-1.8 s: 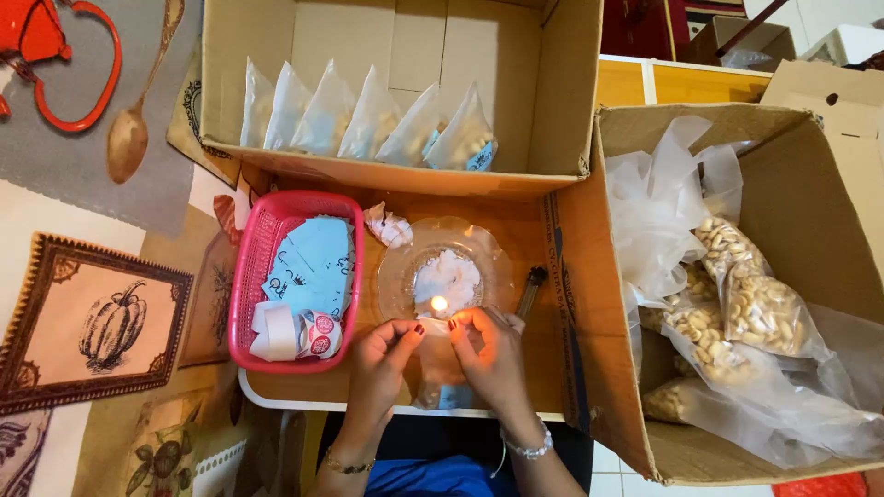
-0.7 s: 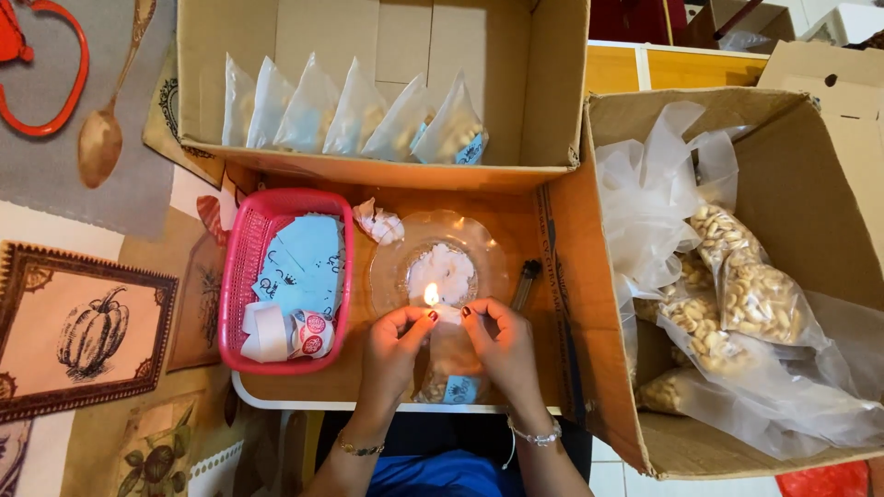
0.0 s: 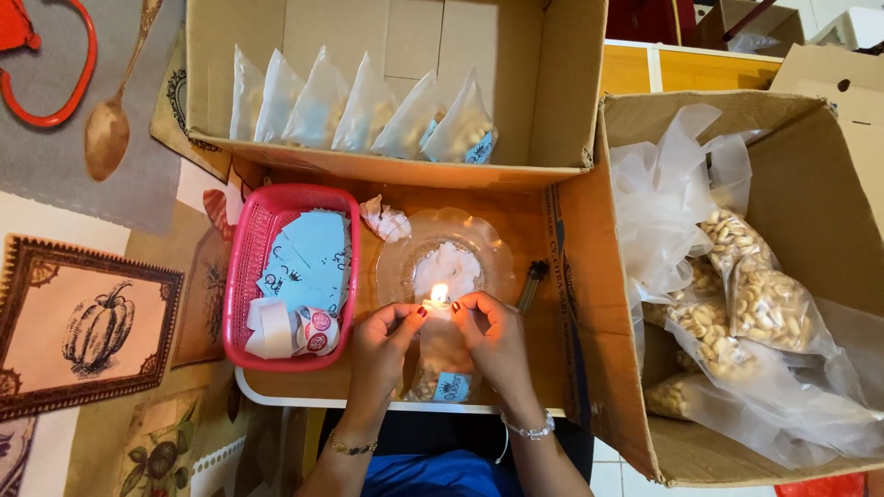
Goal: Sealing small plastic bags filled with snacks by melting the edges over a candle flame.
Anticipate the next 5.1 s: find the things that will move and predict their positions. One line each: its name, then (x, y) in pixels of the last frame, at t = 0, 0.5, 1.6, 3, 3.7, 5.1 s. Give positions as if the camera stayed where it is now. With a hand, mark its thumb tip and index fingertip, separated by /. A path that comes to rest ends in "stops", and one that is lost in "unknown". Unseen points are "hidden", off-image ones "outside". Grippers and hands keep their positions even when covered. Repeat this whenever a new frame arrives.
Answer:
small clear snack bag with blue label: (442, 358) (450, 358) (439, 355) (451, 359) (449, 379) (447, 392)
left hand: (423, 310)/(430, 313) (435, 312)/(441, 316) (421, 307)/(425, 308) (431, 317)/(435, 325) (419, 354)/(420, 349) (432, 398)/(411, 366)
right hand: (455, 305)/(456, 318) (470, 308)/(466, 319) (454, 305)/(452, 312) (481, 320)/(472, 324) (471, 351)/(471, 360) (468, 379)/(472, 382)

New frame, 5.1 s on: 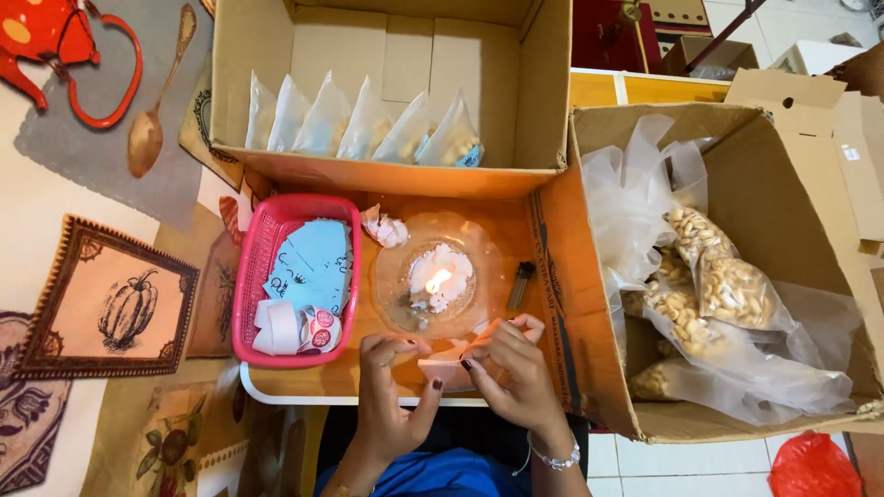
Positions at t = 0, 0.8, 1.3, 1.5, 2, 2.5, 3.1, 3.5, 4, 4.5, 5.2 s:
small clear snack bag with blue label: (447, 371) (456, 376) (461, 372) (464, 373) (466, 377) (471, 381) (472, 389) (471, 385) (468, 382) (454, 360) (443, 347)
left hand: (433, 377)/(414, 346) (444, 368)/(442, 371) (450, 372)/(444, 370) (450, 373)/(434, 348) (443, 377)/(448, 382) (449, 377)/(454, 373) (453, 383)/(439, 377) (452, 373)/(452, 370) (454, 384)/(433, 382) (429, 335)/(416, 319) (413, 312)/(392, 304)
right hand: (466, 360)/(470, 362) (474, 367)/(470, 370) (482, 365)/(481, 372) (486, 364)/(481, 369) (487, 373)/(483, 376) (500, 374)/(495, 382) (490, 379)/(489, 384) (492, 374)/(490, 378) (489, 375)/(484, 376) (468, 320)/(470, 332) (457, 306)/(452, 310)

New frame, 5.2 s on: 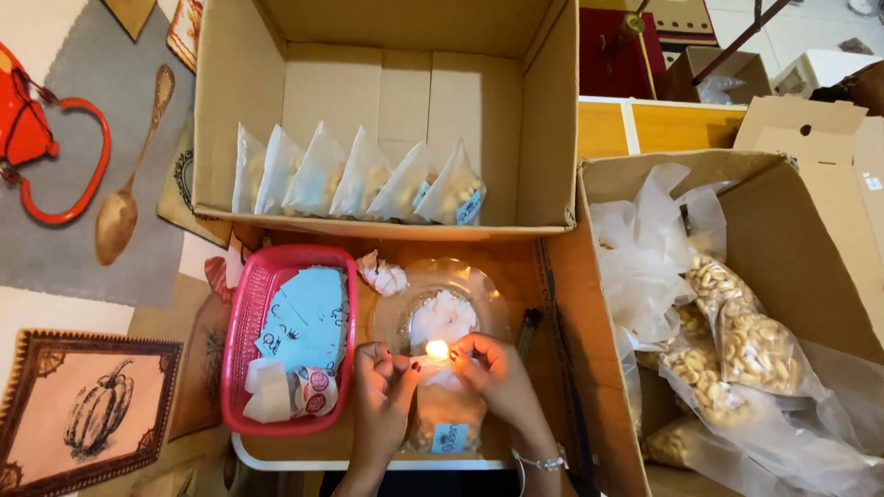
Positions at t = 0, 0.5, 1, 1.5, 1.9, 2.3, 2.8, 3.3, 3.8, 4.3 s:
left hand: (412, 368)/(390, 360) (428, 367)/(406, 359) (414, 370)/(395, 365) (424, 373)/(403, 364) (414, 373)/(401, 368) (410, 370)/(392, 364) (422, 366)/(403, 360) (408, 366)/(387, 362) (396, 364)/(378, 359) (391, 361)/(374, 360)
right hand: (459, 363)/(454, 367) (468, 360)/(462, 363) (460, 357)/(455, 367) (465, 359)/(461, 368) (462, 367)/(457, 371) (471, 365)/(462, 358) (485, 355)/(492, 346) (471, 353)/(480, 340) (459, 349)/(467, 335) (456, 347)/(465, 335)

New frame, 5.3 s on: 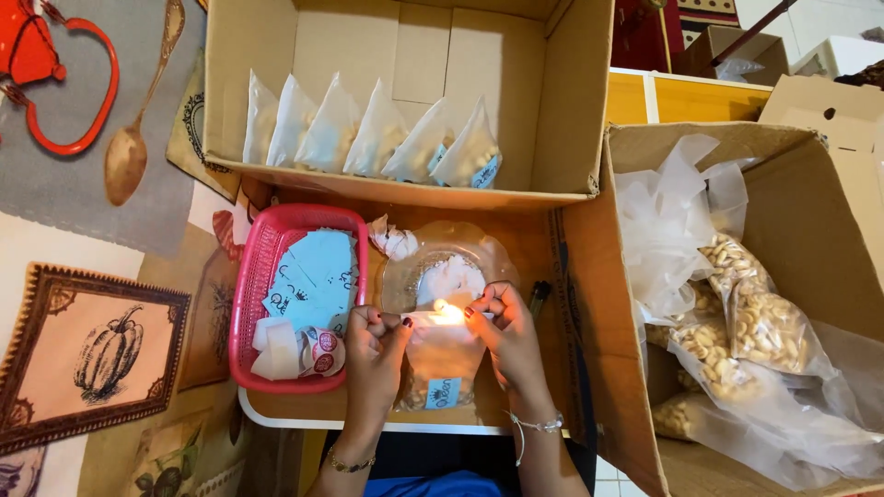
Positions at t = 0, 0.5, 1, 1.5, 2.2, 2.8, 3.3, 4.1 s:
small clear snack bag with blue label: (442, 363) (453, 380) (458, 401) (486, 482) outside (517, 119) (518, 154) (518, 154)
clear plastic bag of nuts: hidden hidden hidden hidden (631, 393) (631, 393) (633, 385) (789, 330)
left hand: (403, 325)/(385, 325) (422, 352)/(425, 338) (436, 389)/(436, 383) (466, 469)/(467, 467) (539, 471)/(522, 476) (491, 95)/(507, 81) (461, 171)/(462, 174) (489, 180)/(456, 191)
right hand: (468, 313)/(483, 307) (484, 344)/(479, 330) (478, 394)/(483, 393) (506, 474)/(504, 459) outside (639, 418)/(645, 364) (625, 348)/(635, 318) outside/(866, 368)

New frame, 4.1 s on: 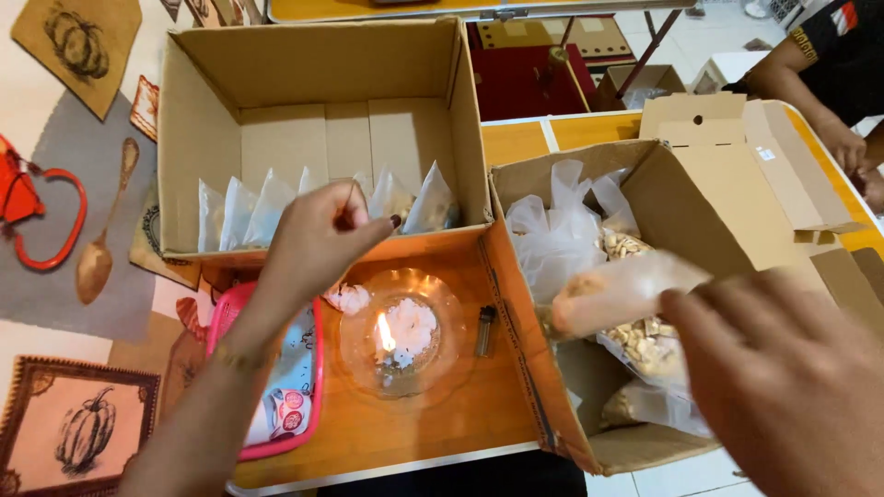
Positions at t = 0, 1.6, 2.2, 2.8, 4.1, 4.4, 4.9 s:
clear plastic bag of nuts: (624, 294) hidden (419, 458) (428, 466) (427, 432) stops
light blue printed paper label: hidden hidden hidden (413, 411) (591, 392) (523, 394) (548, 390)
right hand: (688, 313)/(663, 307) (262, 355)/(265, 361) (256, 376)/(240, 366) (405, 424)/(420, 399) (516, 455)/(613, 364) (492, 429)/(514, 371) (551, 411)/(542, 364)

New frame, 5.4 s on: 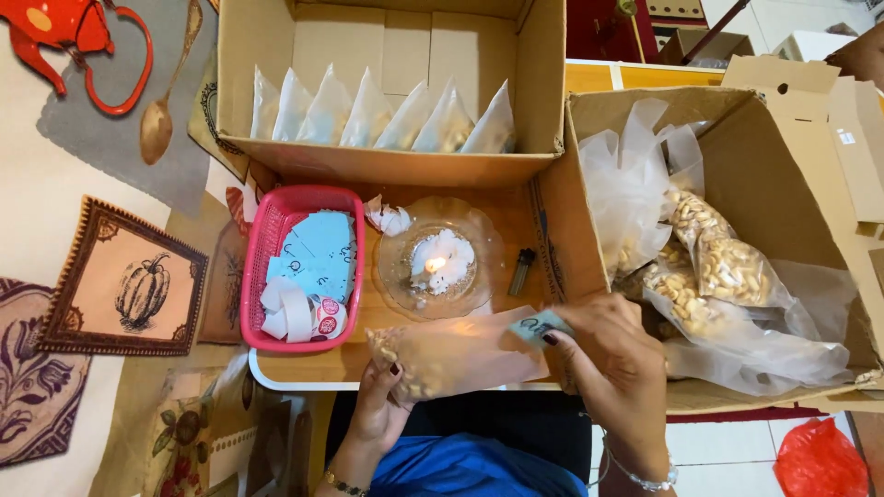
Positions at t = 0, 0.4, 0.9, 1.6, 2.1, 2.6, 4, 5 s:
clear plastic bag of nuts: (453, 356) (456, 365) (472, 378) (491, 375) (494, 375) (465, 370) (473, 360) (476, 356)
light blue printed paper label: (540, 329) (523, 356) (468, 376) (455, 377) (443, 384) (439, 388) hidden hidden
left hand: (401, 368)/(404, 343) (409, 376)/(409, 353) (398, 371)/(425, 335) (430, 379)/(444, 354) (439, 379)/(449, 358) (429, 388)/(435, 337) (440, 359)/(436, 356) (424, 346)/(422, 342)
right hand: (546, 332)/(548, 314) (556, 354)/(548, 354) (551, 438)/(492, 382) (538, 444)/(488, 382) (533, 432)/(501, 386) (537, 378)/(493, 341) (506, 362)/(508, 354) (533, 345)/(528, 343)

